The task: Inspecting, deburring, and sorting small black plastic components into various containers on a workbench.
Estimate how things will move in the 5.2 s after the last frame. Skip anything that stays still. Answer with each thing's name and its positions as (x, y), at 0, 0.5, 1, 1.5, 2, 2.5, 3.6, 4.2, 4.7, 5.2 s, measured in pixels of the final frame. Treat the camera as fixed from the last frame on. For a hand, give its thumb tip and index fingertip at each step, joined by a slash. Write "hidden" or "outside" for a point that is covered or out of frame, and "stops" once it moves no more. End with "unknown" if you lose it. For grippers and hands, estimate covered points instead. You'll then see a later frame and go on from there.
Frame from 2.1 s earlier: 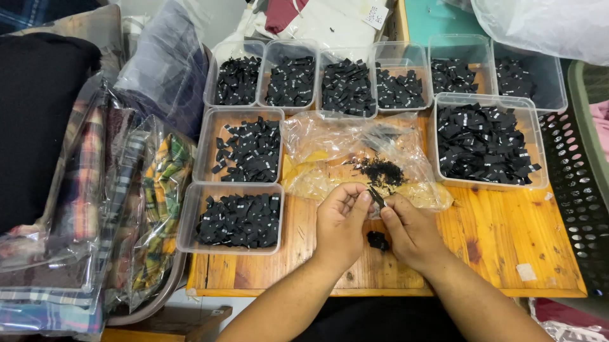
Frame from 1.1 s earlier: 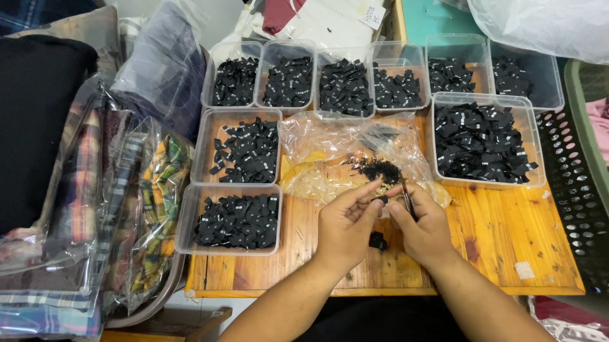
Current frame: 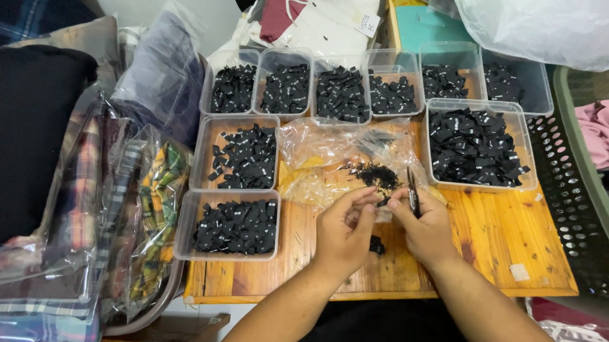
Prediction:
small black thread snips: (413, 193) (428, 185) (372, 83) (412, 153) (417, 167) (436, 170) (370, 193) (364, 197) stops
small black label piece: (383, 201) (401, 189) hidden hidden hidden hidden hidden hidden hidden hidden
small black label piece: hidden hidden hidden hidden hidden (384, 240) (349, 188) (351, 191) stops
left hand: (370, 206)/(377, 191) (374, 208)/(372, 191) (380, 231)/(388, 228) (371, 253)/(371, 252) (382, 249)/(387, 244) (384, 242)/(387, 238) (346, 190)/(348, 184) (348, 192)/(351, 188) (350, 194)/(354, 192) (350, 193)/(354, 193)
right hand: (391, 200)/(390, 194) (400, 185)/(402, 184) (365, 92)/(381, 65) (414, 171)/(405, 147) (417, 179)/(403, 156) (423, 177)/(418, 154) (375, 202)/(369, 202) (373, 206)/(368, 213) stops

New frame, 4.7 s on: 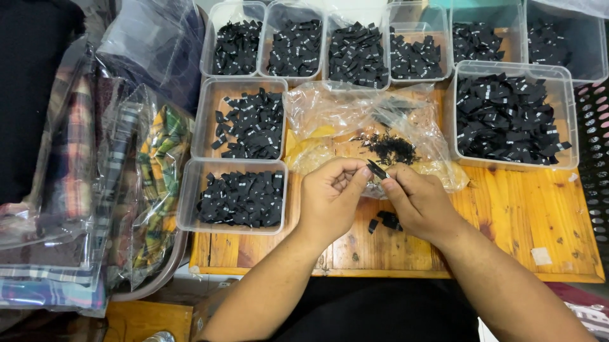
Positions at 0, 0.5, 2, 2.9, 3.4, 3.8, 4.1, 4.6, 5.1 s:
small black thread snips: (379, 171) (377, 172) (405, 175) (405, 175) (411, 173) (410, 176) (408, 176) (409, 176) (381, 172)
small black label piece: (368, 165) (367, 166) (363, 164) (379, 178) (380, 173) (382, 174) (383, 178) (384, 177) (369, 166)
left hand: (364, 167)/(369, 165) (364, 166)/(369, 165) (364, 167)/(361, 160) (381, 180)/(390, 171) (375, 175)/(377, 169) (380, 177)/(379, 170) (380, 180)/(385, 171) (379, 180)/(382, 172) (364, 170)/(367, 165)
right hand: (387, 181)/(381, 188) (386, 180)/(381, 189) (391, 177)/(391, 180) (386, 178)/(386, 175) (390, 177)/(390, 172) (390, 181)/(391, 176) (390, 181)/(392, 176) (389, 180)/(391, 178) (390, 179)/(384, 192)

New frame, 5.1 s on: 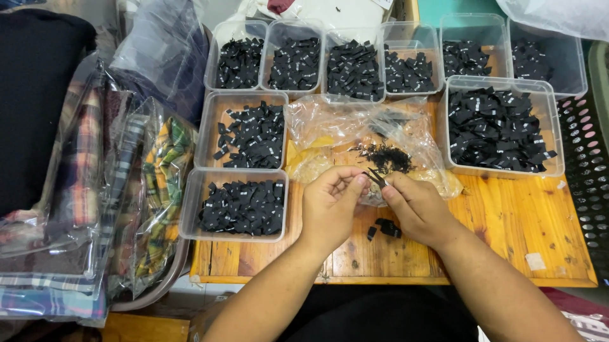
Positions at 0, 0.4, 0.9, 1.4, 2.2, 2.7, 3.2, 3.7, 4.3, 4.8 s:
small black thread snips: (378, 180) (377, 182) (378, 183) (376, 183) (377, 181) (405, 170) (423, 168) (424, 168) (452, 161) (443, 165)
small black label piece: (366, 174) (367, 176) (367, 177) (366, 177) (366, 176) (362, 175) (381, 184) hidden hidden hidden
left hand: (361, 177)/(364, 173) (363, 179)/(366, 176) (364, 181)/(367, 178) (365, 182)/(368, 179) (361, 177)/(365, 176) (347, 174)/(364, 169) (378, 185)/(383, 175) (335, 74)/(340, 63) (391, 193)/(394, 195) (379, 236)/(376, 226)
right hand: (387, 186)/(381, 199) (383, 189)/(381, 199) (383, 189)/(381, 200) (383, 189)/(384, 200) (382, 185)/(385, 198) (415, 172)/(401, 190) (431, 175)/(408, 184) (420, 179)/(408, 186) (452, 175)/(432, 176) (436, 172)/(424, 178)

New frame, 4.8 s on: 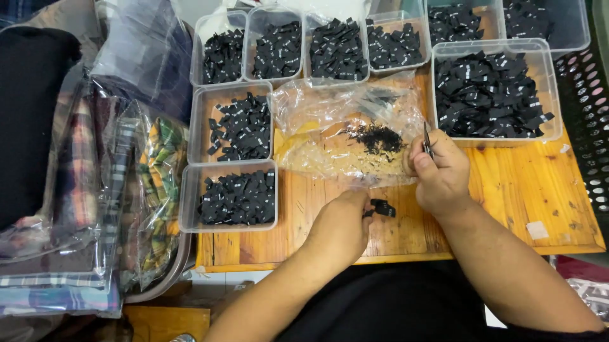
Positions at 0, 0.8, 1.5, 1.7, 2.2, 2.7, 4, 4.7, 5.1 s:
small black thread snips: (427, 143) (406, 151) (401, 156) (403, 158) (401, 159) (402, 152) (383, 167) (373, 162) (370, 163)
small black label piece: (367, 214) (369, 154) (374, 163) (371, 159) (370, 163) (372, 160) (355, 156) (349, 155) (349, 156)
left hand: (370, 220)/(367, 210) (366, 160)/(367, 151) (370, 165)/(372, 157) (365, 163)/(364, 155) (360, 165)/(364, 154) (350, 164)/(364, 152) (351, 165)/(352, 146) (347, 159)/(343, 140) (346, 159)/(339, 139)
right hand: (419, 151)/(410, 157) (384, 159)/(384, 151) (379, 161)/(382, 155) (382, 156)/(380, 154) (380, 161)/(378, 157) (384, 156)/(383, 155) (364, 168)/(358, 164) (373, 164)/(366, 171) (371, 167)/(367, 175)

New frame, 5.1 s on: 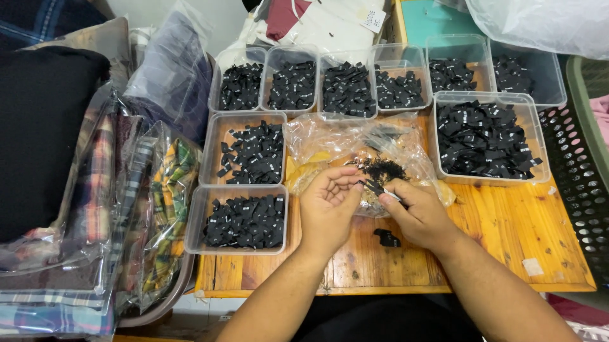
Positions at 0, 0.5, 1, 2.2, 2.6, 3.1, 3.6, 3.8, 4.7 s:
small black thread snips: (381, 190) (379, 192) (377, 192) (397, 182) (408, 175) (417, 174) (429, 174) (438, 178) (427, 175)
left hand: (361, 185)/(355, 167) (360, 185)/(353, 169) (361, 187)/(354, 170) (359, 184)/(359, 168) (365, 189)/(367, 169) (345, 93)/(347, 76) (363, 163)/(375, 124) (398, 256)/(398, 249) (382, 228)/(384, 216)
right hand: (382, 193)/(377, 201) (379, 195)/(376, 202) (379, 197)/(377, 203) (403, 184)/(392, 191) (415, 182)/(401, 192) (419, 184)/(406, 192) (435, 185)/(413, 191) (444, 184)/(423, 188) (439, 183)/(414, 187)

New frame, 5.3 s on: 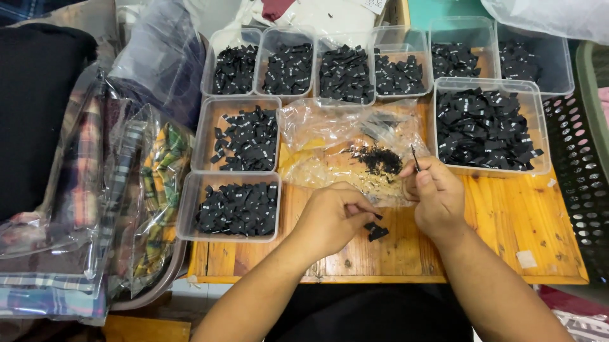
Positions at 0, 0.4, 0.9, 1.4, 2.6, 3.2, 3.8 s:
small black thread snips: (416, 161) (409, 179) (405, 180) (381, 174) (374, 180) stops
small black label piece: (377, 216) (371, 182) (377, 183) (365, 168) (364, 172) stops
left hand: (371, 215)/(373, 208) (365, 191)/(369, 181) (372, 190)/(376, 179) (361, 171)/(364, 167) (364, 176)/(365, 174) stops
right hand: (424, 171)/(400, 176) (389, 182)/(386, 175) (383, 184)/(381, 180) (389, 180)/(376, 191) (381, 184)/(372, 192) stops

